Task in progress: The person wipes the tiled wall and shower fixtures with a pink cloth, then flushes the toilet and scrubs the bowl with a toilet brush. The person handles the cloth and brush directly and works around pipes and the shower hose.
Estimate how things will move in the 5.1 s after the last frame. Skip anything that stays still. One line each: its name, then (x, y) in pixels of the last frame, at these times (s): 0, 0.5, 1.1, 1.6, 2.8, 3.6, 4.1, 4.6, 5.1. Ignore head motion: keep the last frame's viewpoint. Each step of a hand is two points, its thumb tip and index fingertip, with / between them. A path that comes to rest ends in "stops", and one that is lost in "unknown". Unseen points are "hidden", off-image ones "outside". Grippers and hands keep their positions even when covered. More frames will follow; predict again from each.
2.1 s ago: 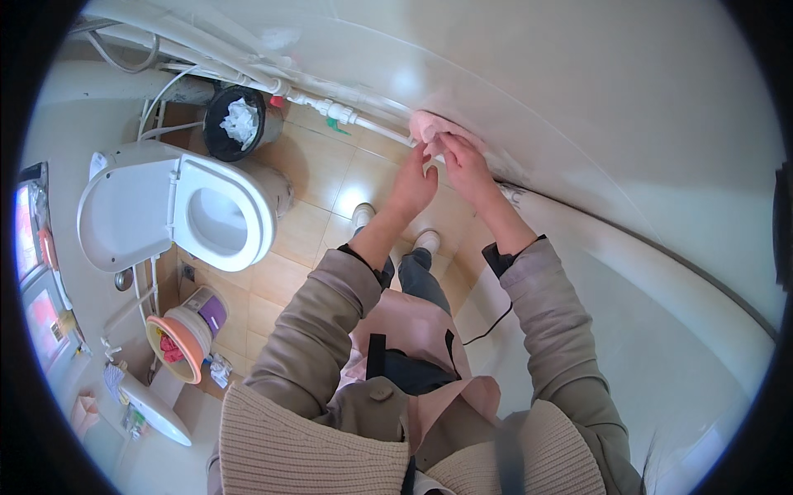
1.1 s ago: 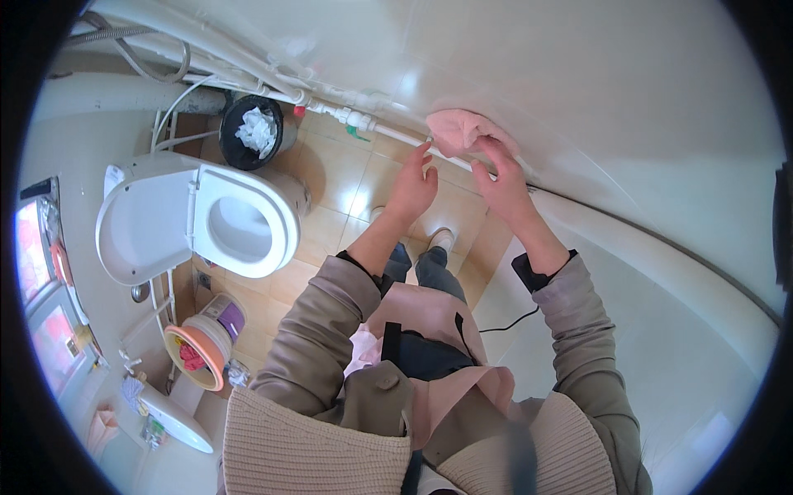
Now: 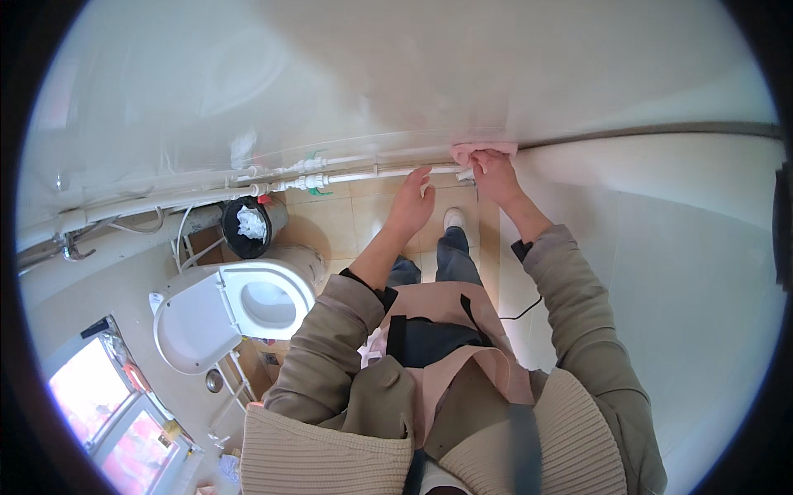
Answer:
pink cloth: (481, 151) (515, 145) (468, 142) (389, 147) (280, 162) (379, 132) (441, 130) (502, 131) (591, 102)
left hand: (429, 190)/(428, 169) (460, 182)/(461, 158) (424, 180)/(425, 154) (365, 184)/(365, 165) (283, 197)/(281, 179) (314, 179)/(317, 159) (380, 164)/(378, 129) (454, 156)/(454, 122) (518, 151)/(524, 109)
right hand: (475, 164)/(472, 159) (510, 155)/(510, 144) (468, 156)/(464, 144) (395, 164)/(388, 149) (292, 183)/(281, 162) (395, 151)/(385, 120) (448, 143)/(438, 126) (510, 137)/(504, 119) (587, 132)/(615, 102)

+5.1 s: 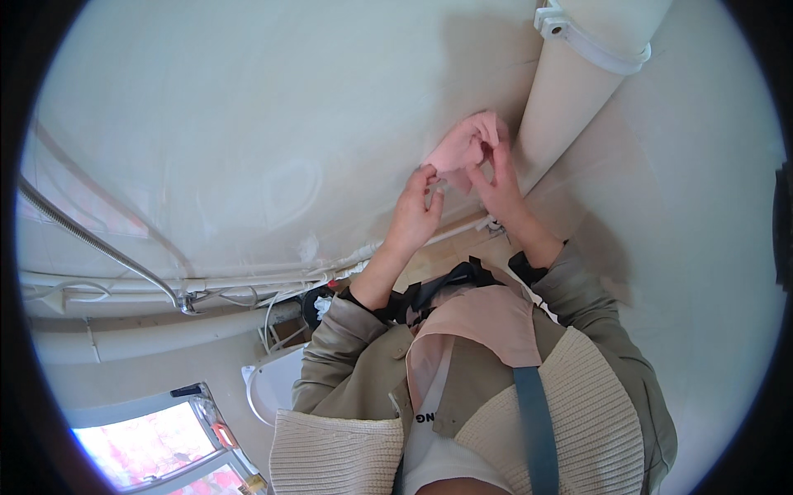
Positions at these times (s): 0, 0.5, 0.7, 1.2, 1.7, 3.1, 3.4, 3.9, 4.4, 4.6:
pink cloth: (466, 145) (475, 100) (447, 127) (414, 123) (375, 127) (245, 223) (211, 188) (271, 148) (334, 112) (322, 48)
left hand: (439, 194)/(433, 170) (440, 177)/(429, 143) (429, 190)/(425, 164) (377, 195)/(366, 165) (322, 224)/(310, 199) (282, 244)/(239, 238) (249, 198)/(193, 196) (312, 180)/(277, 150) (365, 151)/(363, 108) (369, 101)/(348, 42)
right hand: (472, 163)/(482, 134) (469, 132)/(495, 86) (449, 156)/(447, 121) (420, 154)/(409, 123) (383, 146)/(369, 115) (258, 254)/(236, 240) (255, 237)/(216, 229) (320, 181)/(280, 156) (390, 135)/(365, 94) (417, 124)/(405, 74)

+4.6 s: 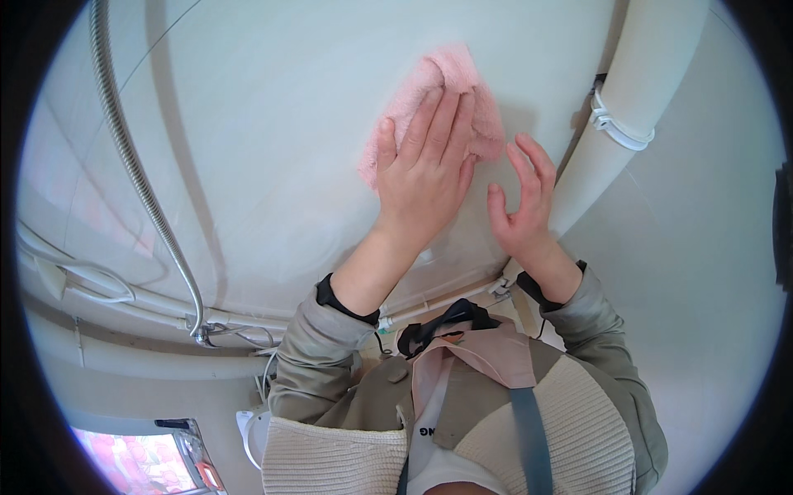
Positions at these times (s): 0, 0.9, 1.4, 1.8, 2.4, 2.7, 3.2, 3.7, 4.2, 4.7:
pink cloth: (434, 111) (525, 132) (471, 94) (387, 36) (253, 86) (217, 144) (146, 144) (242, 27) outside outside
metal shower hose: (124, 142) (124, 142) (124, 142) (124, 142) (124, 142) (158, 226) (149, 218) (122, 93) stops
left hand: (461, 162)/(460, 113) (532, 172)/(556, 137) (500, 138)/(510, 94) (432, 88)/(404, 31) (307, 121)/(254, 84) (268, 168)/(208, 145) (186, 131)/(129, 131) (289, 46)/outside outside (587, 43)/outside
right hand: (498, 183)/(509, 146) (550, 173)/(569, 139) (526, 144)/(535, 99) (475, 132)/(458, 82) (344, 139)/(293, 109) (287, 180)/(239, 165) (213, 150)/(167, 137) (355, 65)/(288, 24) (508, 54)/outside (557, 30)/outside

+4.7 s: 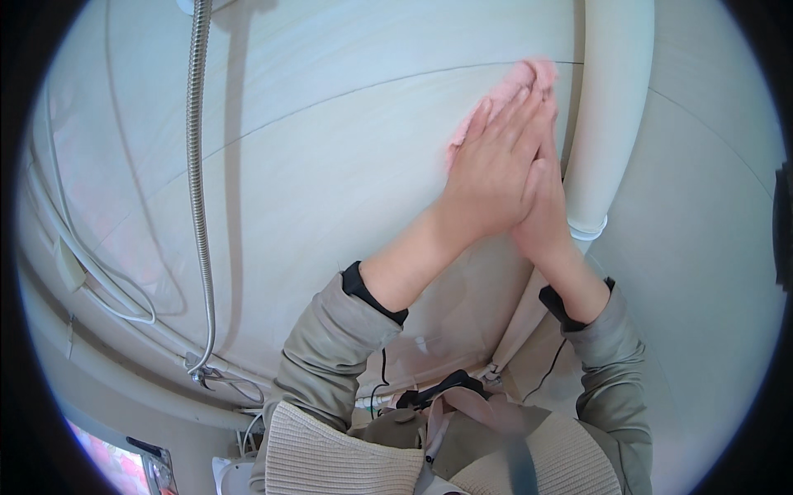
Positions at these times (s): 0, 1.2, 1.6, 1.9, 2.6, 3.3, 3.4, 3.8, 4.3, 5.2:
pink cloth: (508, 105) outside outside outside outside (310, 54) (306, 57) (320, 17) (415, 12) (449, 99)
left hand: (536, 161)/(546, 105) (378, 104)/(294, 38) (380, 76)/(294, 11) (411, 74)/(343, 2) (419, 110)/(366, 34) (345, 156)/(292, 98) (340, 160)/(289, 105) (322, 182)/(257, 133) (345, 204)/(289, 145) (408, 213)/(371, 151)
right hand: (512, 155)/(541, 104) (353, 14)/outside outside outside outside (339, 86)/(301, 24) (336, 96)/(292, 39) (323, 66)/(300, 4) (401, 55)/outside (447, 127)/(456, 70)

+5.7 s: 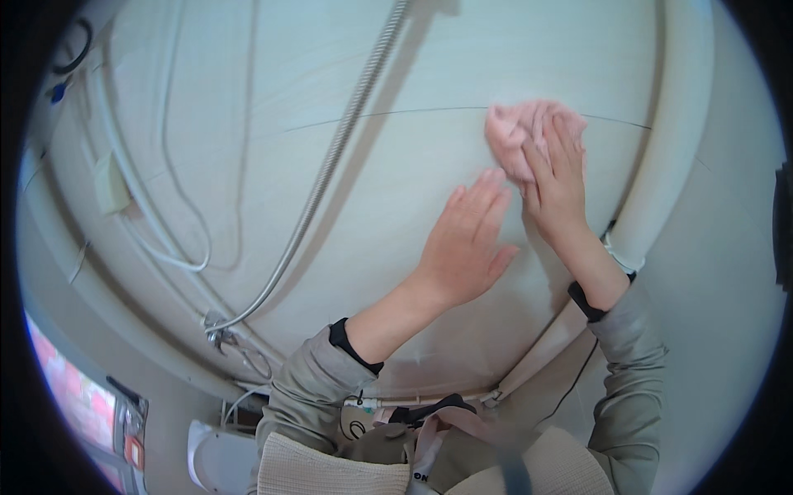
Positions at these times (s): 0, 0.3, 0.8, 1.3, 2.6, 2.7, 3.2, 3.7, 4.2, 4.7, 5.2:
pink cloth: (530, 136) (500, 84) (246, 89) (192, 33) (158, 132) (148, 111) (178, 128) (216, 127) (270, 75) (224, 91) (168, 139)
white power cord: (174, 179) (174, 179) (166, 169) (150, 183) (167, 211) (156, 204) (167, 204) (182, 193) (208, 171) (188, 186) (174, 209)
left hand: (507, 250)/(504, 190) (449, 264)/(439, 196) (166, 137)/(152, 106) (187, 111)/(162, 84) (164, 174)/(122, 151) unknown
right hand: (537, 166)/(531, 128) (493, 132)/(475, 80) (272, 94)/(232, 74) (206, 43)/(169, 36) (171, 154)/(145, 150) (165, 124)/(139, 114) (198, 146)/(170, 135) (236, 153)/(205, 138) (291, 116)/(260, 84) (240, 128)/(211, 96) (189, 165)/(159, 149)

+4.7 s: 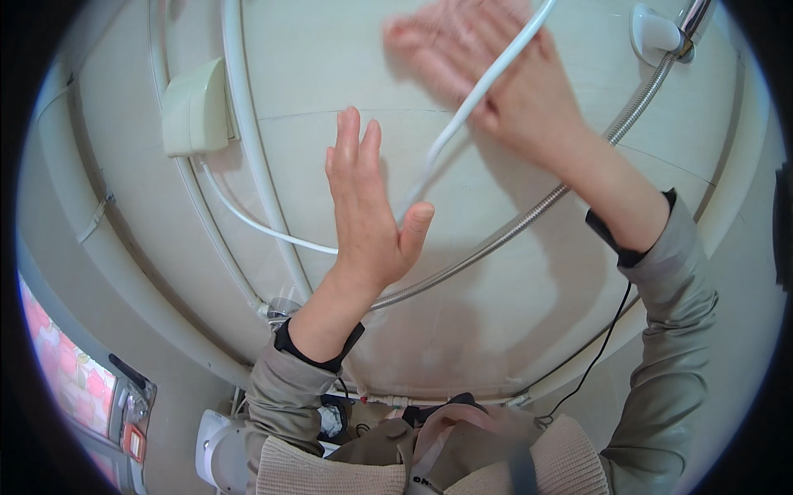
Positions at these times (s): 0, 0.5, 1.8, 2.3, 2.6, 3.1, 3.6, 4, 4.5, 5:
pink cloth: (458, 43) (338, 67) (563, 48) (691, 107) (635, 99) (575, 97) (456, 159) (397, 180) (333, 168) (336, 196)
metal shower hose: (501, 239) (501, 239) (501, 239) (524, 208) (530, 208) (518, 222) (504, 245) (490, 266) (472, 281) (458, 291)
white power cord: (446, 136) (429, 159) (434, 142) (434, 142) (434, 142) (434, 142) (434, 142) (424, 173) (409, 205) (396, 212)
left hand: (436, 208)/(372, 125) (367, 220)/(313, 161) (514, 271)/(491, 202) (497, 241)/(499, 211) (496, 240)/(505, 213) (482, 257)/(483, 230) (441, 273)/(432, 240) (398, 265)/(361, 228) (360, 275)/(318, 245) (342, 289)/(301, 264)
right hand: (464, 91)/(437, 41) (358, 110)/(318, 74) (564, 73)/(560, 23) (665, 135)/(678, 96) (615, 115)/(625, 84) (551, 122)/(554, 81) (452, 189)/(437, 161) (392, 207)/(367, 190) (333, 200)/(308, 176) (343, 219)/(312, 196)

